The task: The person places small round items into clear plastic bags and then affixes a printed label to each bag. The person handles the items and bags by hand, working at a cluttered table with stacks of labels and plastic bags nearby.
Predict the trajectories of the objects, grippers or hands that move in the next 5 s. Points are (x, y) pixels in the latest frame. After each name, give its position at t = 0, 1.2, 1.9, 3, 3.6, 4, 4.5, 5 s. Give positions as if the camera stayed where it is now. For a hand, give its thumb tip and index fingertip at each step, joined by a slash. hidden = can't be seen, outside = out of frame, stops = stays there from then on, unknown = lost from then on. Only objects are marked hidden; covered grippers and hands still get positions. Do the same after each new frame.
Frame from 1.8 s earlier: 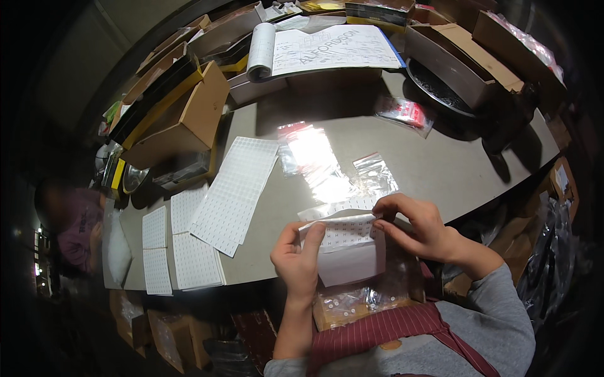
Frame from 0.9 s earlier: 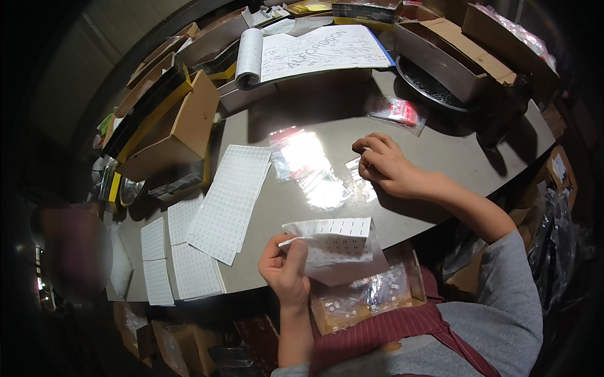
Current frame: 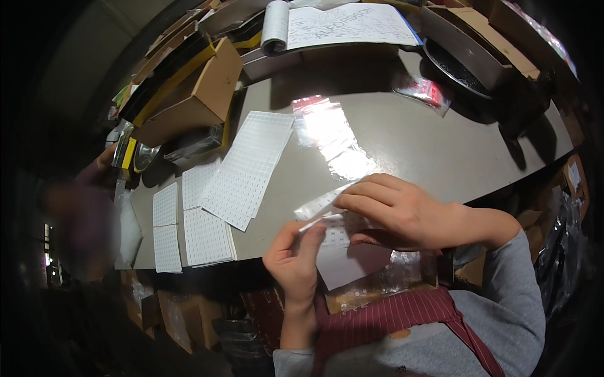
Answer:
folded white printed label sheets: (342, 236) (367, 223) (377, 225) (374, 222) (371, 227) stops
small clear zip bag: hidden hidden (379, 139) (382, 133) (373, 111) (383, 142) (386, 154) (386, 154)
left hand: (318, 227)/(316, 223) (346, 210)/(346, 198) (352, 225)/(351, 221) (346, 225)/(348, 213) (342, 227)/(346, 214) (341, 231)/(343, 212) (348, 223)/(348, 218) (349, 231)/(350, 223)
right hand: (370, 230)/(345, 203) (376, 209)/(352, 192) (398, 147)/(394, 138) (385, 130)/(393, 114) (383, 103)/(372, 98) (388, 133)/(369, 102) (390, 218)/(373, 198) (392, 218)/(375, 191)

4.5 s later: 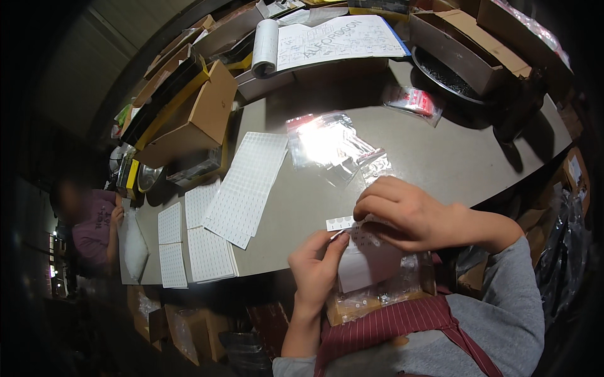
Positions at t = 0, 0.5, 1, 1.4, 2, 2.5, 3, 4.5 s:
folded white printed label sheets: (363, 247) (363, 245) (369, 249) (376, 241) (368, 247) (356, 247) (330, 252) (369, 245)
left hand: (343, 238)/(343, 233) (344, 245)/(345, 238) (354, 253)/(356, 241) (356, 251)/(359, 238) (341, 237)/(346, 231) (320, 249)/(323, 239) (294, 260)/(294, 249) (334, 243)/(345, 233)
right hand: (382, 232)/(364, 214) (383, 232)/(367, 207) (383, 233)/(369, 214) (392, 224)/(380, 209) (388, 225)/(378, 212) (395, 171)/(389, 153) (393, 219)/(378, 206) (381, 175)/(384, 174)

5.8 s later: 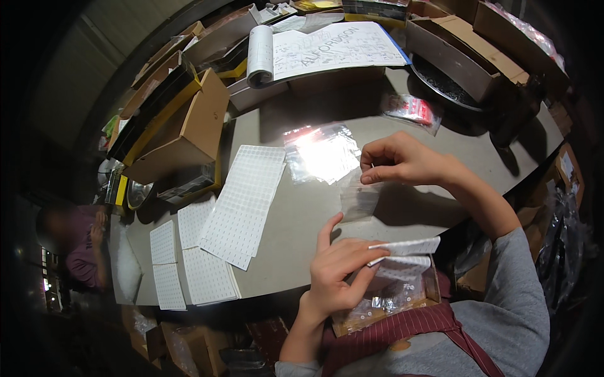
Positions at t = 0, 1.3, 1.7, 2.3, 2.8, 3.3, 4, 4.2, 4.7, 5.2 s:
folded white printed label sheets: (401, 258) (400, 243) (418, 261) (420, 266) (422, 263) (422, 261) (412, 247) (412, 247) (411, 249) (409, 251)
small clear zip bag: (359, 196) (365, 188) (381, 196) (382, 196) (380, 191) (372, 198) (375, 194) stops
left hand: (372, 260)/(382, 254) (370, 244)/(379, 236) (392, 255)/(404, 248) (397, 259)/(407, 252) (396, 257)/(405, 250) (399, 255)/(405, 247) (388, 238)/(395, 233) (385, 237)/(392, 231) (383, 240)/(387, 234) (384, 239)/(386, 232)
right hand: (363, 182)/(371, 174) (371, 167)/(350, 140) (409, 209)/(394, 199) (376, 185)/(390, 172) (384, 142)/(392, 134) (380, 192)/(375, 181) (437, 235)/(436, 216) (434, 233)/(434, 212) (437, 222)/(435, 209) (440, 231)/(431, 215)

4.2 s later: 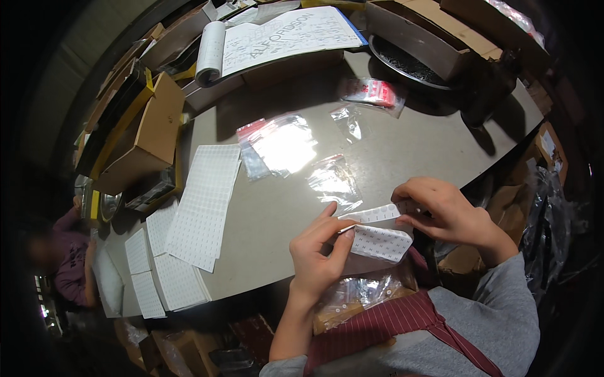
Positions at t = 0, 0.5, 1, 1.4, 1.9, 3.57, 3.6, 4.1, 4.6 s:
folded white printed label sheets: (377, 238) (377, 241) (375, 242) (380, 235) (377, 236) (269, 299) (266, 297) (303, 247) (299, 244)
small clear zip bag: (346, 123) (346, 123) (346, 123) (346, 123) (342, 120) (355, 228) stops
left hand: (347, 229)/(354, 223) (346, 232)/(350, 226) (347, 232)/(349, 224) (349, 229)/(353, 222) (352, 232)/(355, 227) (226, 301)/(232, 288) (221, 300)/(226, 286) (260, 249)/(261, 235) (261, 241)/(263, 231)
right hand: (402, 222)/(399, 200) (404, 209)/(400, 196) (409, 219)/(396, 203) (377, 131)/(382, 131) (356, 131)/(356, 118) (397, 270)/(380, 262) (395, 277)/(377, 269) (350, 213)/(343, 196) (347, 218)/(324, 206)

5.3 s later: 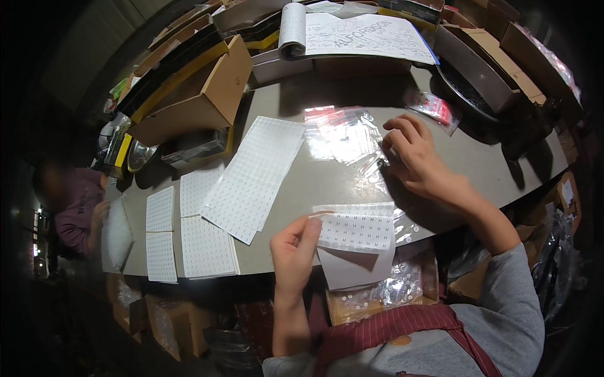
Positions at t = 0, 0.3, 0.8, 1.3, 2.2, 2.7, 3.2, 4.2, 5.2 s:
folded white printed label sheets: (355, 236) (355, 242) (352, 240) (347, 243) (343, 236) (355, 233) (354, 225) (365, 223) (363, 231)
small clear zip bag: (373, 172) (385, 167) hidden hidden hidden hidden hidden hidden hidden
left hand: (316, 220)/(328, 215) (321, 224)/(327, 219) (321, 225)/(324, 220) (300, 236)/(309, 228) (289, 230)/(306, 217) (319, 219)/(323, 209) (325, 216)/(323, 214) (341, 216)/(339, 210) (333, 224)/(334, 211)
right hand: (395, 167)/(390, 150) (366, 224)/(355, 204) (373, 209)/(360, 193) (386, 177)/(386, 155) (397, 235)/(393, 216) (359, 222)/(355, 201) (365, 205)/(359, 193) (366, 210)/(363, 204) (375, 199)/(362, 196)

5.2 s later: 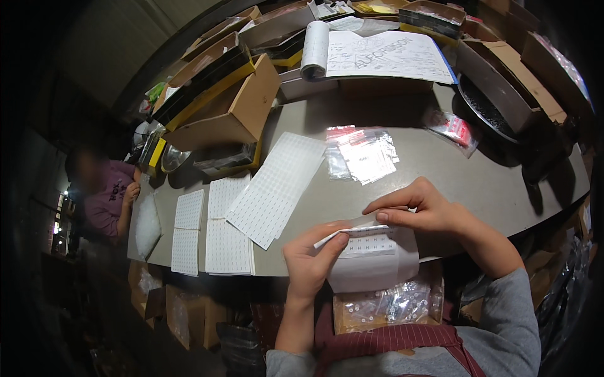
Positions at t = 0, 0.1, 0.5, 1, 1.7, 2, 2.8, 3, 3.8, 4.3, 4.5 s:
left hand: (343, 238)/(345, 226) (344, 239)/(345, 227) (334, 245)/(338, 231) (336, 240)/(340, 227) (336, 235)/(338, 225) (354, 238)/(355, 228) (357, 236)/(359, 224) (354, 237)/(356, 225) (346, 235)/(348, 226) (329, 236)/(331, 227) (327, 236)/(329, 228)
right hand: (384, 218)/(373, 215) (385, 220)/(370, 214) (397, 223)/(371, 218) (396, 224)/(368, 219) (383, 224)/(366, 202) (380, 228)/(366, 211) (377, 224)/(375, 214) (377, 227)/(375, 217) (380, 228)/(380, 216) (381, 223)/(384, 211) (383, 229)/(380, 209)

